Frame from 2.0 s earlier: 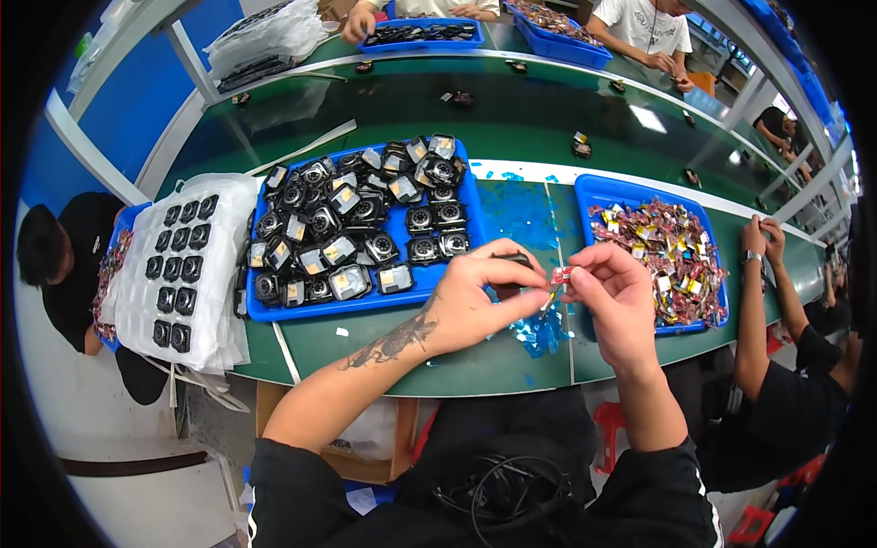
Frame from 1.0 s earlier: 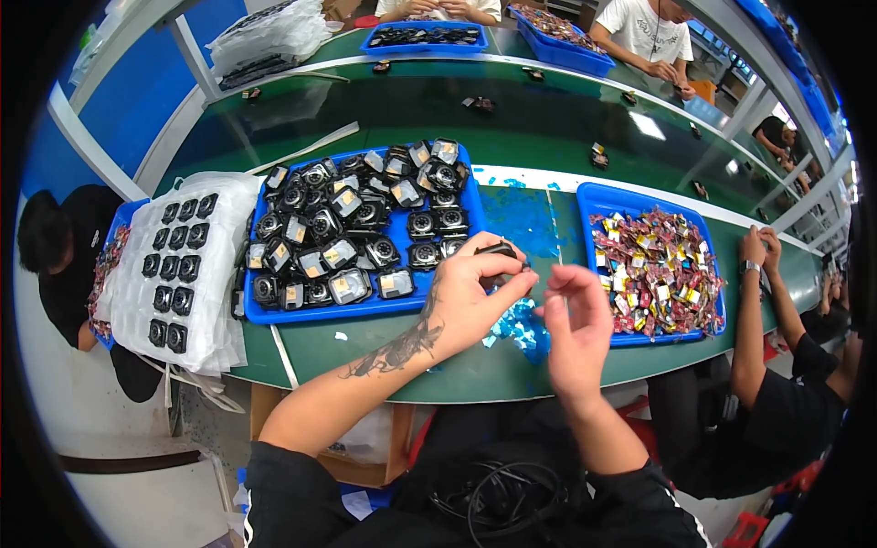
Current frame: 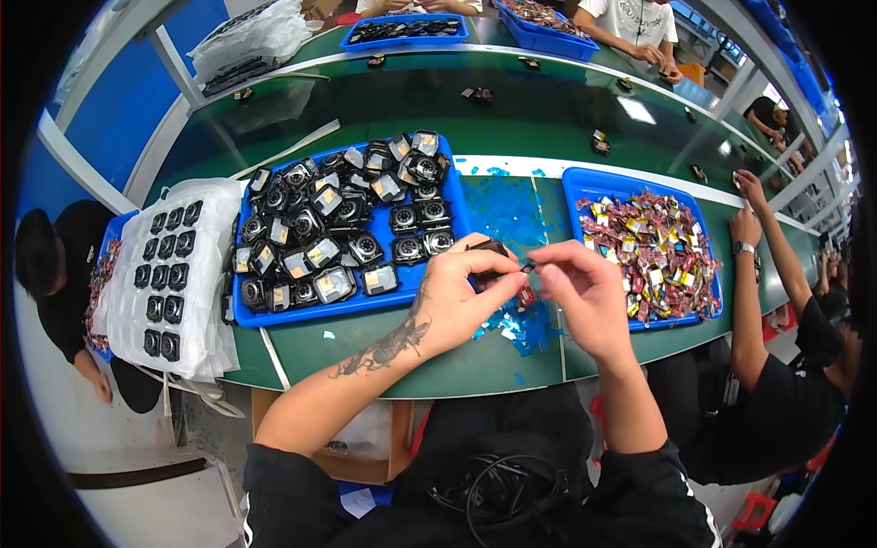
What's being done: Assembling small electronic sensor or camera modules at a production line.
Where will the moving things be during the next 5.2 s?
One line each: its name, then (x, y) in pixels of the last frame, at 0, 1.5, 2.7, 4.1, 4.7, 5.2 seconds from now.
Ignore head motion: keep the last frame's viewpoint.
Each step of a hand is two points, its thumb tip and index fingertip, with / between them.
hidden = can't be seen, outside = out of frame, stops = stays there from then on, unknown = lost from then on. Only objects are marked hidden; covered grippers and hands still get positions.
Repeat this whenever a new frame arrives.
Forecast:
black camera housing: (489, 255) (492, 262) (531, 252) (525, 271) (529, 254) (520, 263)
red circuit board with battery: (526, 293) (527, 276) (524, 288) (542, 286) (535, 274) (515, 275)
left hand: (518, 284)/(516, 274) (518, 279)/(524, 268) (512, 278)/(527, 234) (516, 289)/(524, 281) (517, 287)/(535, 255) (515, 288)/(539, 235)
right hand: (539, 274)/(535, 259) (539, 272)/(534, 259) (533, 266)/(537, 261) (551, 294)/(558, 282) (538, 281)/(559, 267) (535, 277)/(550, 238)

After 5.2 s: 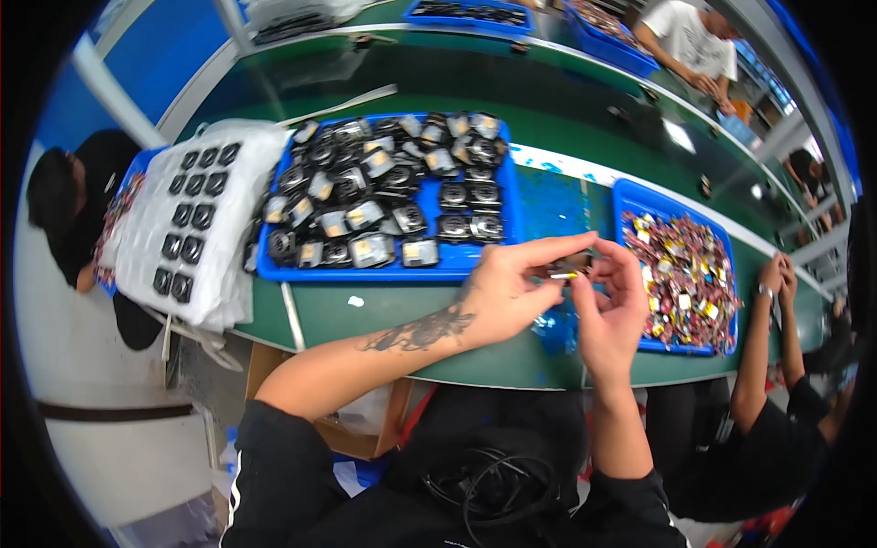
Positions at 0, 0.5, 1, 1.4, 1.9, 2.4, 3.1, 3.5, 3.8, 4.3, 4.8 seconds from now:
black camera housing: (575, 260) (592, 131) (613, 138) stops
red circuit board with battery: (570, 271) (584, 126) (608, 134) stops
black camera housing: (419, 252) (425, 251) (482, 226) (544, 248) (538, 234) (544, 238) (563, 258) (558, 271) (555, 271) (552, 259) (550, 248)
red circuit board with battery: hidden hidden hidden hidden (641, 226) (653, 227) (566, 287) (581, 295) (575, 289) (567, 287) (555, 278)
left hand: (555, 285)/(587, 238) (428, 255)/(423, 221) (480, 222)/(478, 209) (532, 228)/(548, 226) (545, 239)/(544, 203) (557, 275)/(568, 255) (568, 308)/(573, 286) (570, 311)/(575, 300) (569, 304)/(567, 295) (570, 284)/(569, 288) (564, 270)/(561, 272)
right hand: (574, 278)/(595, 242) (581, 138)/(593, 127) (524, 191)/(517, 196) (546, 279)/(538, 279) (649, 229)/(649, 221) (663, 219)/(664, 217) (583, 297)/(585, 275) (593, 277)/(592, 267) (579, 281)/(586, 279) (586, 303)/(584, 283) (579, 307)/(587, 258)

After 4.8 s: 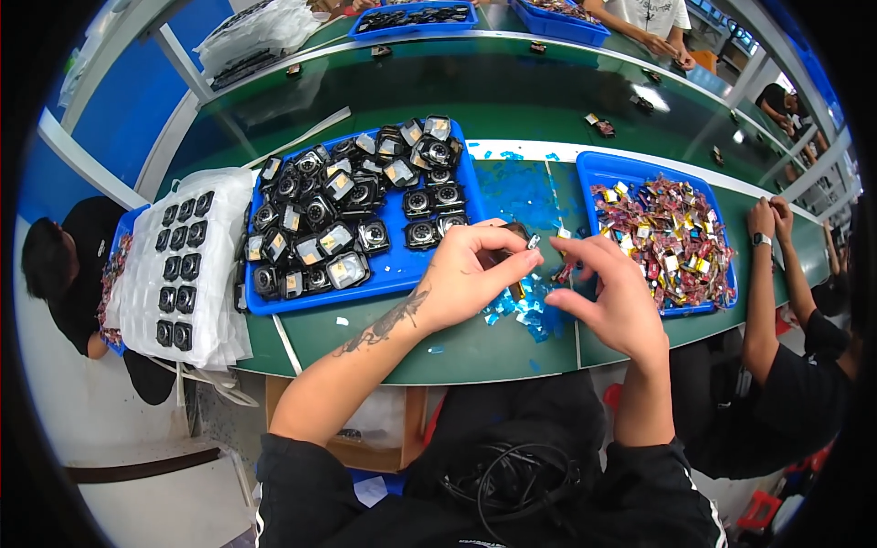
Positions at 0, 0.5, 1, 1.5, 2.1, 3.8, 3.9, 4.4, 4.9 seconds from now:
black camera housing: (513, 238) (514, 230) (545, 238) (547, 234) (560, 242) (549, 238) (547, 238) (545, 254) (553, 244)
red circuit board with battery: (528, 267) (575, 273) (550, 273) (544, 272) (555, 277) (559, 267) (558, 268) (563, 276) (555, 265)
left hand: (534, 257)/(534, 259) (521, 246)/(535, 213) (535, 264)/(546, 221) (527, 261)/(541, 219) (529, 267)/(544, 222) (526, 275)/(555, 245) (526, 276)/(555, 245) (533, 284)/(539, 272) (538, 281)/(553, 248)
right hand: (560, 291)/(559, 240) (600, 270)/(605, 261) (550, 256)/(551, 243) (546, 253)/(547, 245) (549, 259)/(554, 254) (565, 263)/(565, 257) (564, 265)/(564, 257) (570, 275)/(568, 267) (554, 273)/(573, 257)

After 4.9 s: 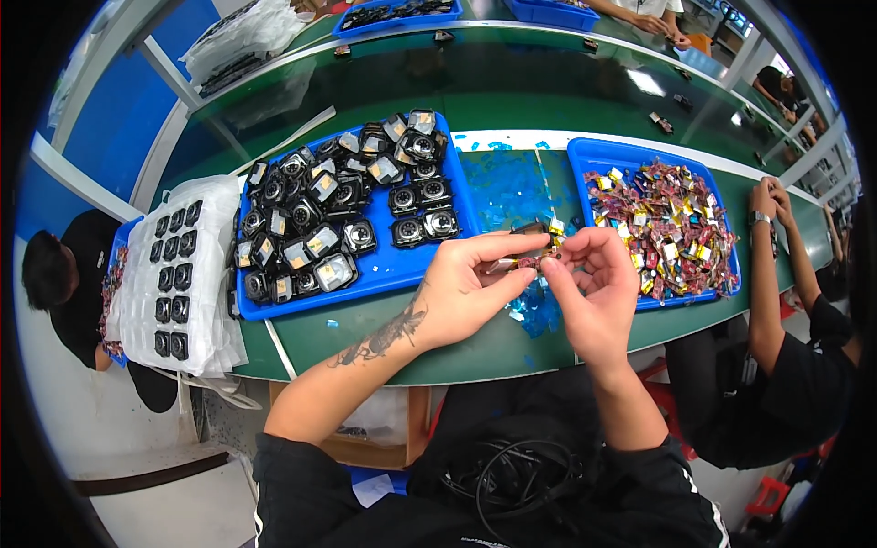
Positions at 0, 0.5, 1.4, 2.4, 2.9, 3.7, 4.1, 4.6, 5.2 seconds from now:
black camera housing: (532, 237) (529, 244) (484, 171) (523, 109) stops
red circuit board with battery: (534, 259) (531, 257) (479, 188) (517, 106) stops
black camera housing: (407, 232) (407, 232) hidden (416, 189) (459, 205) (477, 219) (479, 224) (473, 226) (482, 218)
red circuit board with battery: hidden hidden (555, 259) (555, 259) (555, 259) (555, 241) (531, 262) (528, 288) (524, 281)
red circuit board with battery: hidden hidden (559, 231) (559, 231) (582, 182) hidden hidden hidden hidden
left hand: (528, 274)/(543, 238) (525, 264)/(537, 215) (467, 216)/(452, 190) (414, 193)/(417, 179) (467, 206)/(464, 171) (485, 217)/(486, 195) (501, 234)/(490, 192) (486, 209)/(489, 191) (500, 235)/(517, 229)
right hand: (545, 264)/(565, 247) (541, 264)/(562, 235) (531, 178)/(533, 139) (561, 191)/(558, 178) (614, 184)/(614, 179) (582, 243)/(582, 235) (564, 261)/(568, 250) (548, 267)/(552, 248) (545, 258)/(551, 242)

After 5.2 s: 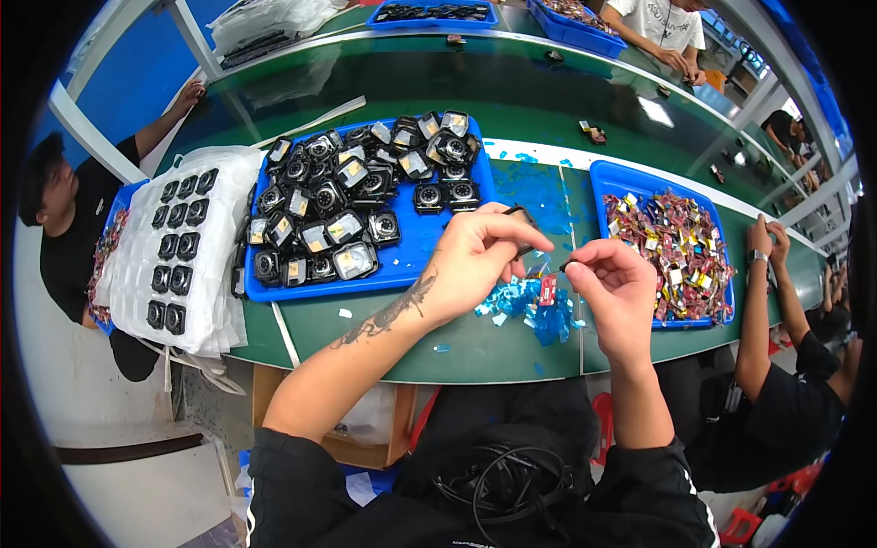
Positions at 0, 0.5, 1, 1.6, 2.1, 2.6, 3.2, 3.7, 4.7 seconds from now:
black camera housing: (518, 226) (534, 253) (532, 261) (526, 249) (524, 268) (529, 236) (550, 240) stops
red circuit board with battery: (547, 290) (561, 285) (561, 284) (567, 281) (563, 299) (544, 304) (549, 275) (549, 285) (557, 272)
left hand: (527, 244)/(544, 241) (544, 293)/(549, 276) (543, 291)/(550, 275) (526, 258)/(545, 234) (541, 279)/(549, 257) (527, 241)/(528, 232) (544, 263)/(556, 226) (546, 268)/(562, 231) (546, 254)/(554, 224)
right hand: (568, 271)/(575, 257) (573, 266)/(567, 271) (576, 252)/(572, 253) (575, 275)/(569, 265) (562, 276)/(558, 262) (560, 278)/(556, 257) (569, 261)/(570, 249) (567, 264)/(570, 257) (572, 281)/(574, 270)

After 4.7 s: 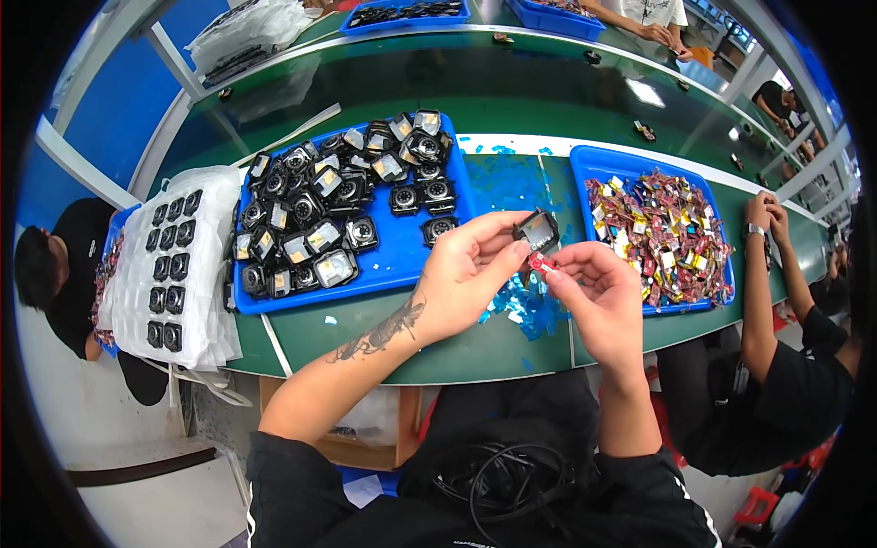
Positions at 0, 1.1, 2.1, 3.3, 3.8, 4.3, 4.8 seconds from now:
black camera housing: (537, 233) (527, 248) (545, 249) (548, 110) stops
red circuit board with battery: (540, 264) (543, 278) (547, 268) (540, 109) stops
black camera housing: (404, 199) (404, 199) (404, 199) hidden (470, 218) (481, 218) (478, 214)
red circuit board with battery: hidden hidden hidden hidden hidden (602, 197) (621, 230)
left hand: (523, 247)/(530, 216) (524, 279)/(536, 260) (532, 281)/(553, 249) (416, 196)/(413, 181) (462, 194)/(470, 185) (488, 219)/(486, 209) (508, 250)/(525, 213)
right hand: (553, 273)/(555, 261) (557, 270)/(550, 262) (552, 272)/(571, 249) (546, 108)/(557, 98) (493, 216)/(492, 210) (600, 175)/(612, 166) (632, 200)/(627, 209)

